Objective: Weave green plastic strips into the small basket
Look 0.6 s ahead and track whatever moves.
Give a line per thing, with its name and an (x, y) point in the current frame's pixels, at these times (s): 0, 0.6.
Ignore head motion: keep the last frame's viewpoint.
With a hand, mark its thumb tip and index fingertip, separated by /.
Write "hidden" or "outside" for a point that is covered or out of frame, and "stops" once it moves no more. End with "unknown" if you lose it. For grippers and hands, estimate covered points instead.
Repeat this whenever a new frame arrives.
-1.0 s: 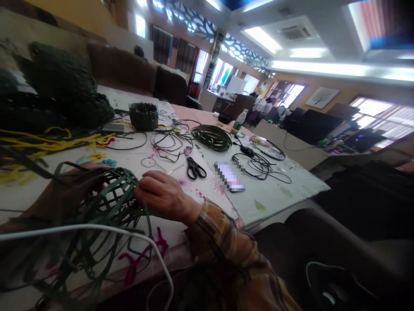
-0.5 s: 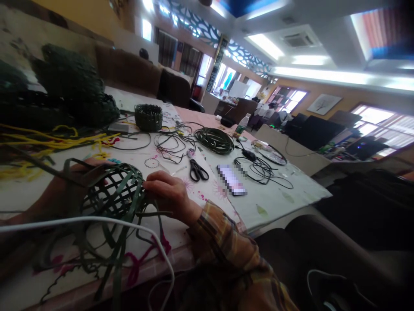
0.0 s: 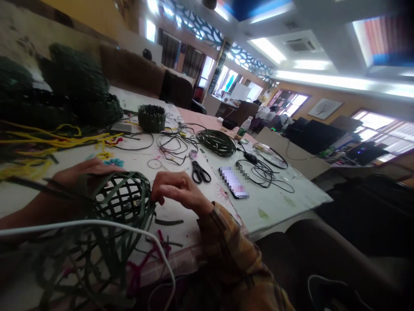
partly woven green basket with loose strips: (123, 200) (127, 211)
right hand: (152, 193)/(151, 197) (145, 188)/(138, 184)

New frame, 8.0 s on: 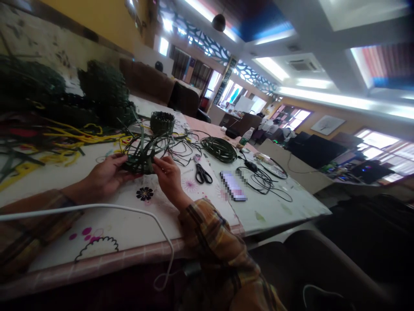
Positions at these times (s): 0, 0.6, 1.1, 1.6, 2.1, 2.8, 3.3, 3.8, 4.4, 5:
partly woven green basket with loose strips: (139, 161) (148, 157) (145, 157) (145, 156) (139, 151) (143, 159) (144, 161) (143, 165) stops
right hand: (152, 164)/(148, 161) (157, 161)/(155, 158) (155, 161)/(154, 158) (158, 159)/(154, 156) (152, 158)/(152, 150) (157, 160)/(158, 152) (155, 161)/(157, 149) (152, 165)/(157, 154) (151, 165)/(155, 154) (150, 164)/(155, 164)

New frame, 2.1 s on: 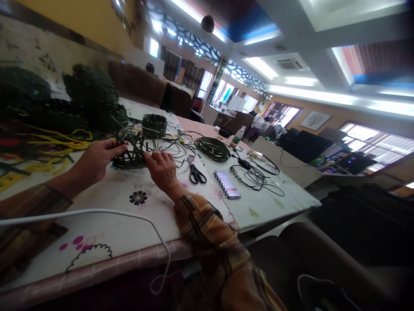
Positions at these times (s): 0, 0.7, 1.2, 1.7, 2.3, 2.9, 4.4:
partly woven green basket with loose strips: (130, 155) (135, 163) (136, 165) (135, 169) (135, 170) stops
left hand: (132, 146)/(130, 147) (132, 166)/(128, 153) (130, 168)/(130, 151) unknown
right hand: (145, 161)/(144, 154) (149, 163)/(150, 155) (147, 164)/(149, 153) (144, 168)/(148, 157) (143, 169)/(146, 157) (142, 167)/(147, 168) (148, 170)/(142, 163)

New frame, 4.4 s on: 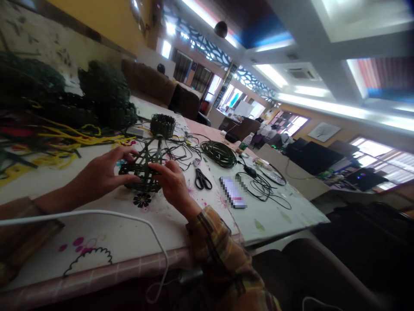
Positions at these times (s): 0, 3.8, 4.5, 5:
partly woven green basket with loose strips: (142, 175) (142, 172) (125, 173) (128, 173)
left hand: (138, 175)/(136, 155) (125, 160)/(132, 155) (128, 165)/(133, 150) (123, 164)/(132, 158)
right hand: (155, 173)/(150, 165) (152, 169)/(149, 170) (128, 173)/(123, 172) (146, 164)/(148, 169)

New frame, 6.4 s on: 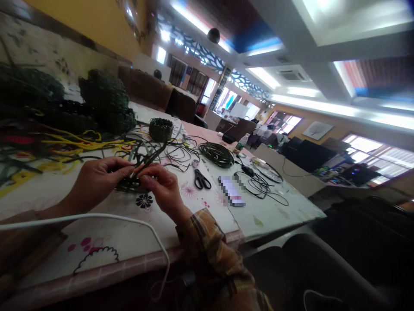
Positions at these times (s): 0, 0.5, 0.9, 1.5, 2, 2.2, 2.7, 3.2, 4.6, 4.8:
left hand: (135, 169)/(133, 167) (138, 173)/(137, 172) (135, 171)/(135, 169) (130, 164)/(131, 163) (134, 170)/(133, 171) (134, 171)/(133, 174) (132, 168)/(133, 164) (141, 175)/(138, 174) (137, 176)/(135, 176) (135, 173)/(134, 174)
right hand: (142, 174)/(141, 174) (149, 173)/(143, 166) (142, 180)/(136, 171) (149, 174)/(151, 182) (146, 173)/(150, 179) (144, 172)/(146, 177) (143, 181)/(138, 182) (142, 179)/(137, 180) (151, 170)/(150, 165) (161, 168)/(156, 168)

